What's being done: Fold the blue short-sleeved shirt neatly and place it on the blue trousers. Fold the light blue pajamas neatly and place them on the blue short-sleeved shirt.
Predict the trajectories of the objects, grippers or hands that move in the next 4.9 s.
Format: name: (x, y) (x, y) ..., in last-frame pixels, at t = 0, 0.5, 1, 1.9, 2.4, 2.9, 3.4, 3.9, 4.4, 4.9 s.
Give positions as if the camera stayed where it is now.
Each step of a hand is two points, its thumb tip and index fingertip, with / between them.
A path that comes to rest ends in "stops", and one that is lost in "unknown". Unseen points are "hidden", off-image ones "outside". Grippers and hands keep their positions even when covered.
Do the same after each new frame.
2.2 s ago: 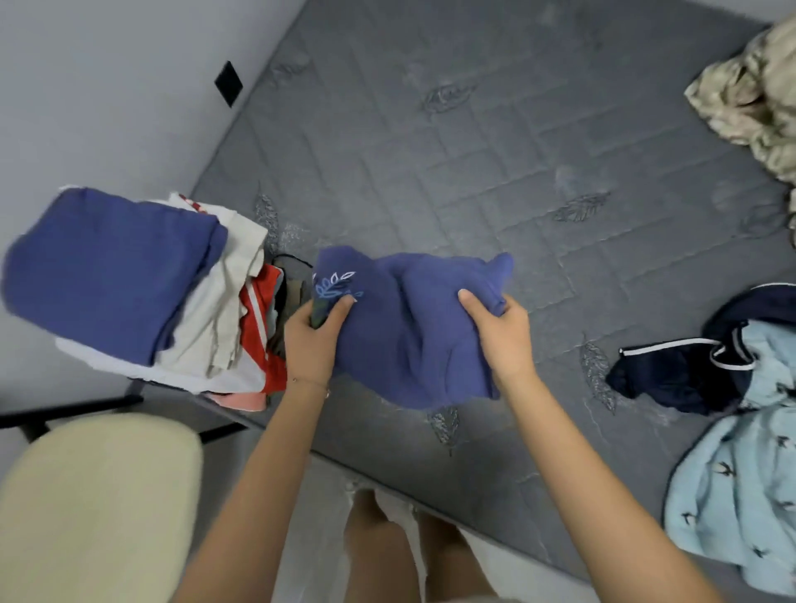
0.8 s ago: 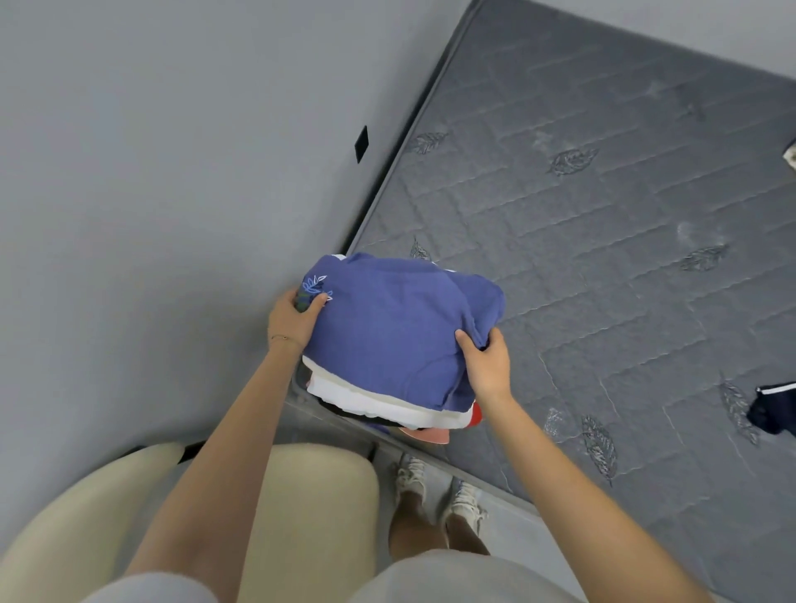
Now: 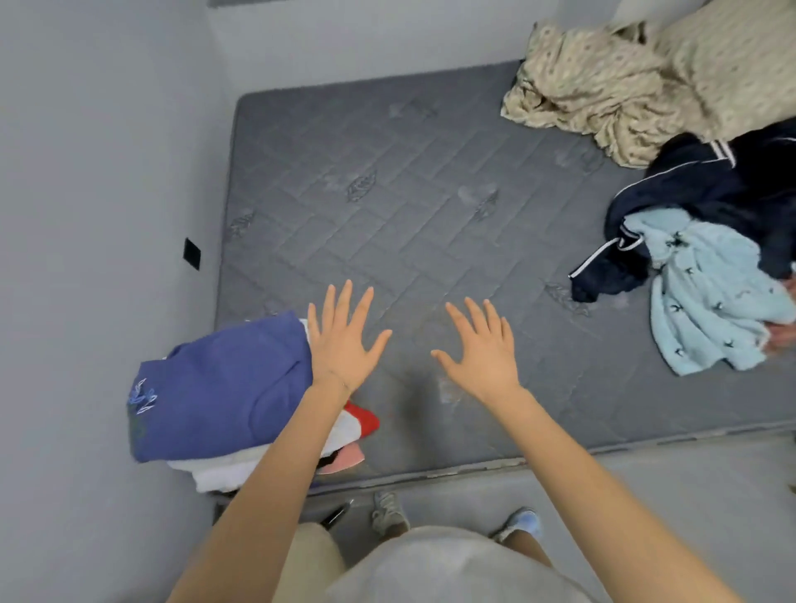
light blue patterned pajama top: (709, 292) (709, 292) (709, 292) (709, 292) (722, 277) (734, 251) (635, 301) (626, 306) (634, 300) (582, 257)
left hand: (386, 330)/(367, 290) (653, 357)/(637, 307) (715, 293)/(699, 254) (736, 250)/(703, 232) (729, 238)/(723, 238) (718, 214)/(711, 228) (615, 230)/(612, 248) (612, 220)/(599, 245) (556, 212)/(561, 223) (549, 255)/(536, 236)
right hand: (435, 349)/(451, 300) (716, 382)/(737, 340) (791, 320)/outside (754, 267)/(770, 245) (748, 252)/(759, 257) (759, 222)/(769, 232) (647, 254)/(687, 263) (645, 259)/(659, 273) (631, 181)/(662, 196) (605, 106)/(614, 126)

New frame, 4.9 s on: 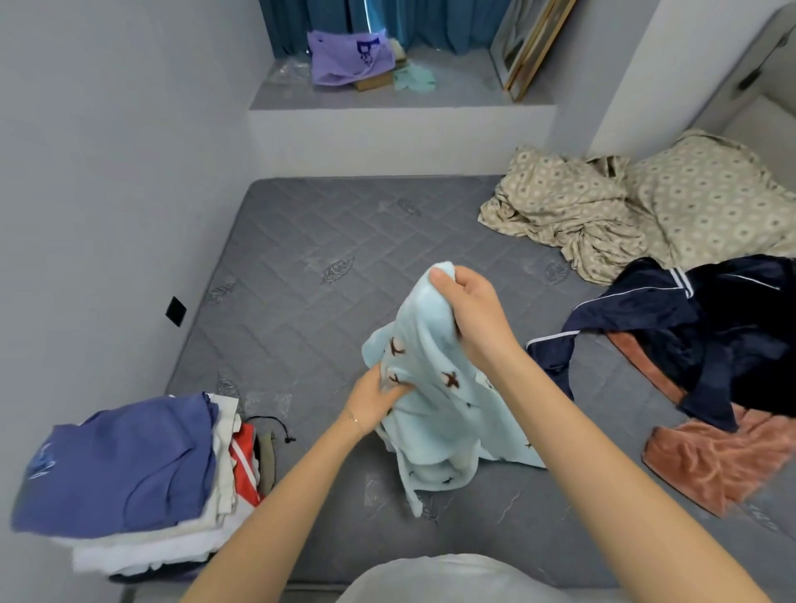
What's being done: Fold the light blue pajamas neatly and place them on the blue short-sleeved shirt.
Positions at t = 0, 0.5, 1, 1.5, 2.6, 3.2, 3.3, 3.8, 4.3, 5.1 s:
light blue patterned pajama top: (438, 392) (410, 397) (416, 454) (415, 445) (419, 483) (431, 504) (431, 508) (444, 441) (444, 382) (418, 356)
left hand: (416, 382)/(412, 360) (378, 323)/(373, 340) (378, 395)/(377, 393) (367, 420)/(357, 407) (377, 453)/(378, 452) (422, 521)/(427, 526) (426, 528)/(429, 530) (409, 455)/(413, 453) (402, 354)/(392, 337) (387, 295)/(383, 290)
right hand: (430, 271)/(434, 289) (499, 282)/(499, 290) (478, 446)/(477, 450) (469, 460)/(481, 432) (436, 463)/(446, 460) (426, 466)/(433, 430) (444, 456)/(446, 442) (448, 351)/(467, 363) (441, 279)/(450, 295) (487, 249)/(500, 283)

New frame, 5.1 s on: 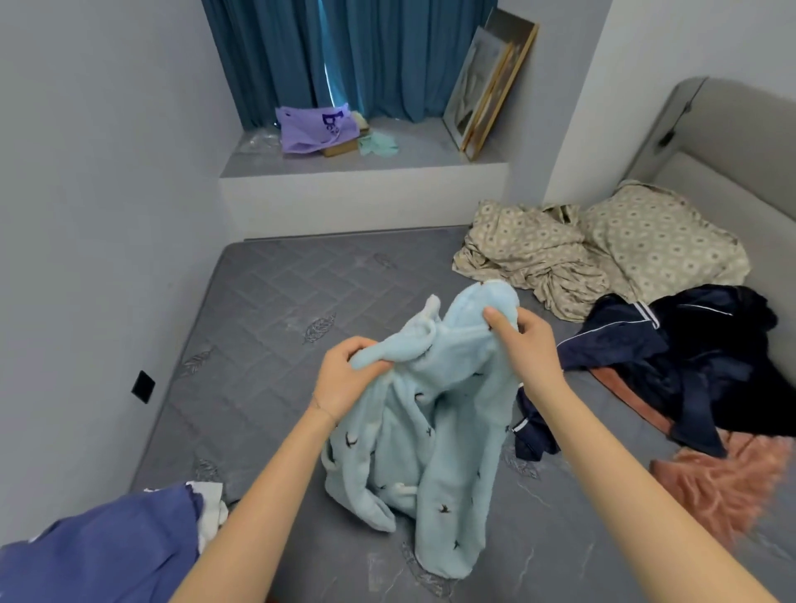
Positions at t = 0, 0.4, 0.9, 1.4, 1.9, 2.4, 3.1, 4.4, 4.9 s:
light blue patterned pajama top: (429, 423) (432, 420) (441, 421) (494, 462) outside (578, 544) (430, 441) (424, 447) (418, 448)
left hand: (390, 361)/(385, 356) (394, 379)/(401, 394) (402, 363)/(407, 363) (447, 329)/(427, 359) (585, 398)/(524, 442) (450, 331)/(411, 375) (400, 369)/(395, 382) (355, 431)/(353, 433) (330, 434)/(319, 442)
right hand: (486, 309)/(502, 340) (459, 318)/(457, 330) (498, 306)/(495, 317) (558, 352)/(586, 386) (744, 428)/(705, 432) (624, 309)/(624, 307) (458, 369)/(462, 375) (372, 404)/(367, 405) (377, 398)/(372, 398)

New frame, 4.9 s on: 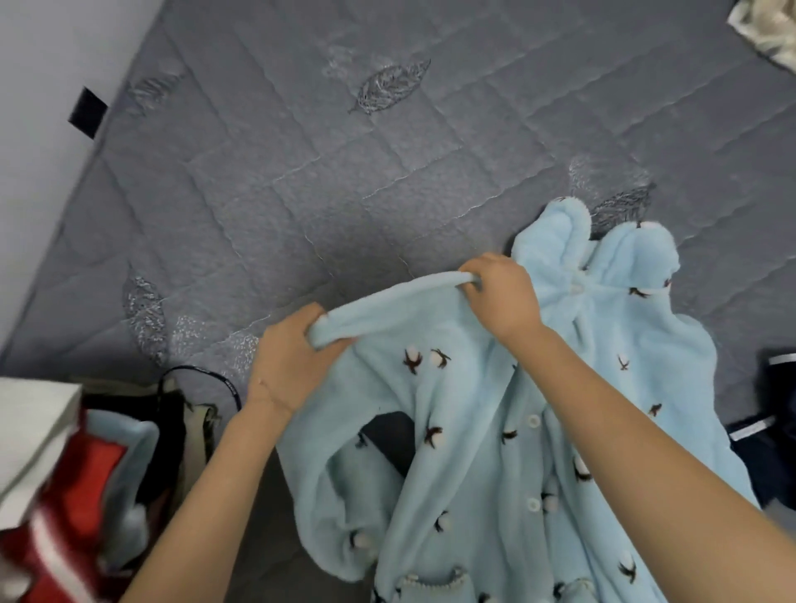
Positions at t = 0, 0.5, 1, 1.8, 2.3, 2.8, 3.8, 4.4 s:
light blue patterned pajama top: (535, 435) (516, 443) (523, 442) (544, 473) (563, 500) (565, 497) (569, 459) (571, 435)
left hand: (350, 330)/(322, 343) (329, 363)/(319, 382) (310, 424)/(306, 411) (347, 341)/(346, 352) (410, 363)/(424, 332) (464, 331)/(463, 309) (436, 319)/(418, 314) (499, 277)/(446, 254)
right hand: (471, 279)/(458, 274) (393, 293)/(391, 297) (478, 270)/(471, 269) (346, 420)/(381, 345) (500, 421)/(502, 379) (519, 436)/(594, 400) (689, 358)/(691, 368) (696, 339)/(698, 344)

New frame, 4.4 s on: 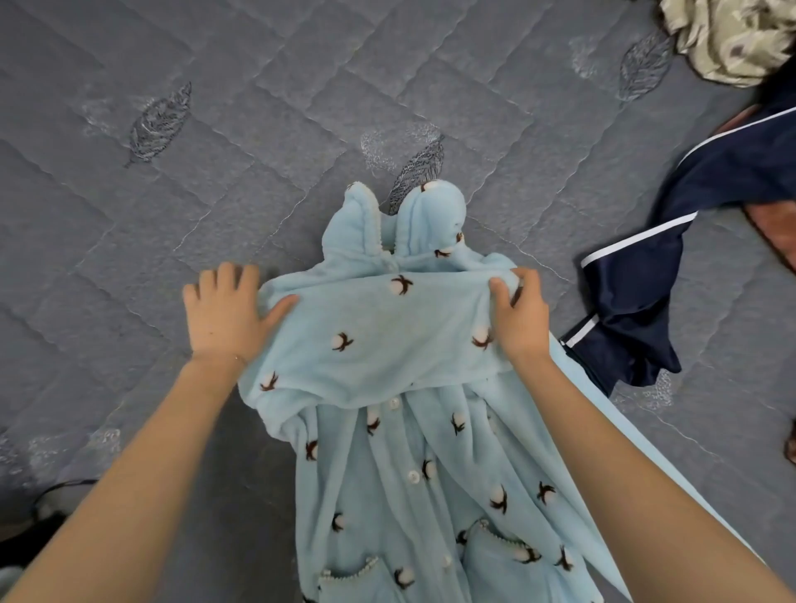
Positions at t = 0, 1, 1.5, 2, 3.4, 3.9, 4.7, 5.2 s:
light blue patterned pajama top: (410, 410) (469, 431) (496, 436) (519, 424) (466, 436) (404, 409) (410, 471) (413, 503)
left hand: (293, 294)/(247, 285) (572, 318)/(586, 299) (593, 303)/(597, 292) (658, 308)/(668, 316) (432, 290)/(428, 299) (280, 312)/(261, 306) (318, 511)/(274, 485) (246, 566)/(253, 578)
right hand: (496, 278)/(504, 280) (588, 337)/(595, 353) (638, 369)/(671, 396) (693, 442)/(687, 443) (575, 330)/(588, 301) (446, 275)/(446, 251) (511, 540)/(553, 491) (588, 562)/(591, 596)

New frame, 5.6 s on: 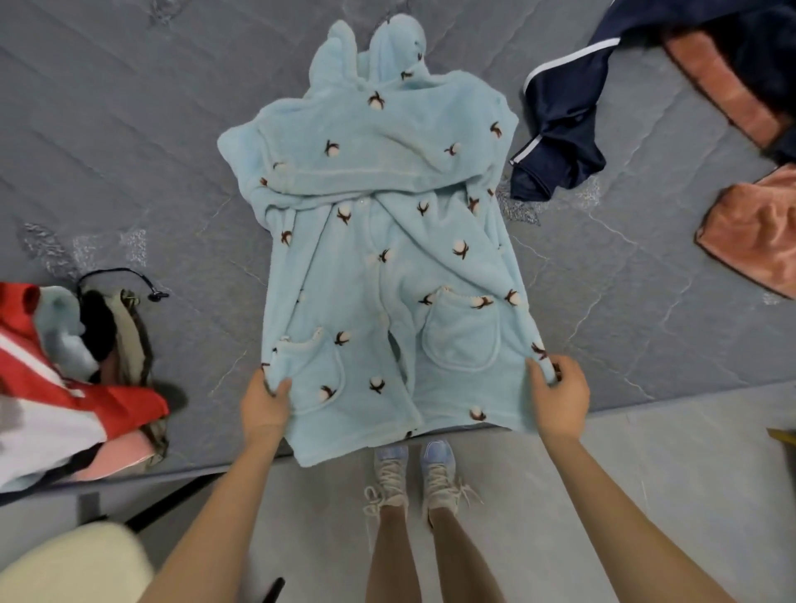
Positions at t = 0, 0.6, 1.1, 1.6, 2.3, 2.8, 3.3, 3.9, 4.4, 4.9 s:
light blue patterned pajama top: (383, 255) (386, 259) (394, 258) (396, 256) (386, 257) (381, 230) (362, 144) (367, 101) (372, 133) (367, 127)
left hand: (288, 381)/(277, 375) (453, 371)/(449, 332) (434, 369)/(435, 362) (383, 398)/(383, 364) (322, 398)/(270, 379) (351, 328)/(337, 329) (235, 142)/(240, 128) (211, 26)/(226, 29) (330, 112)/(317, 81) (315, 118)/(291, 88)
right hand: (533, 366)/(537, 368) (505, 360)/(519, 349) (579, 343)/(583, 354) (540, 399)/(549, 405) (524, 388)/(524, 394) (463, 309)/(469, 324) (467, 86)/(465, 102) outside/(492, 2) (409, 85)/(433, 65) (414, 74)/(442, 52)

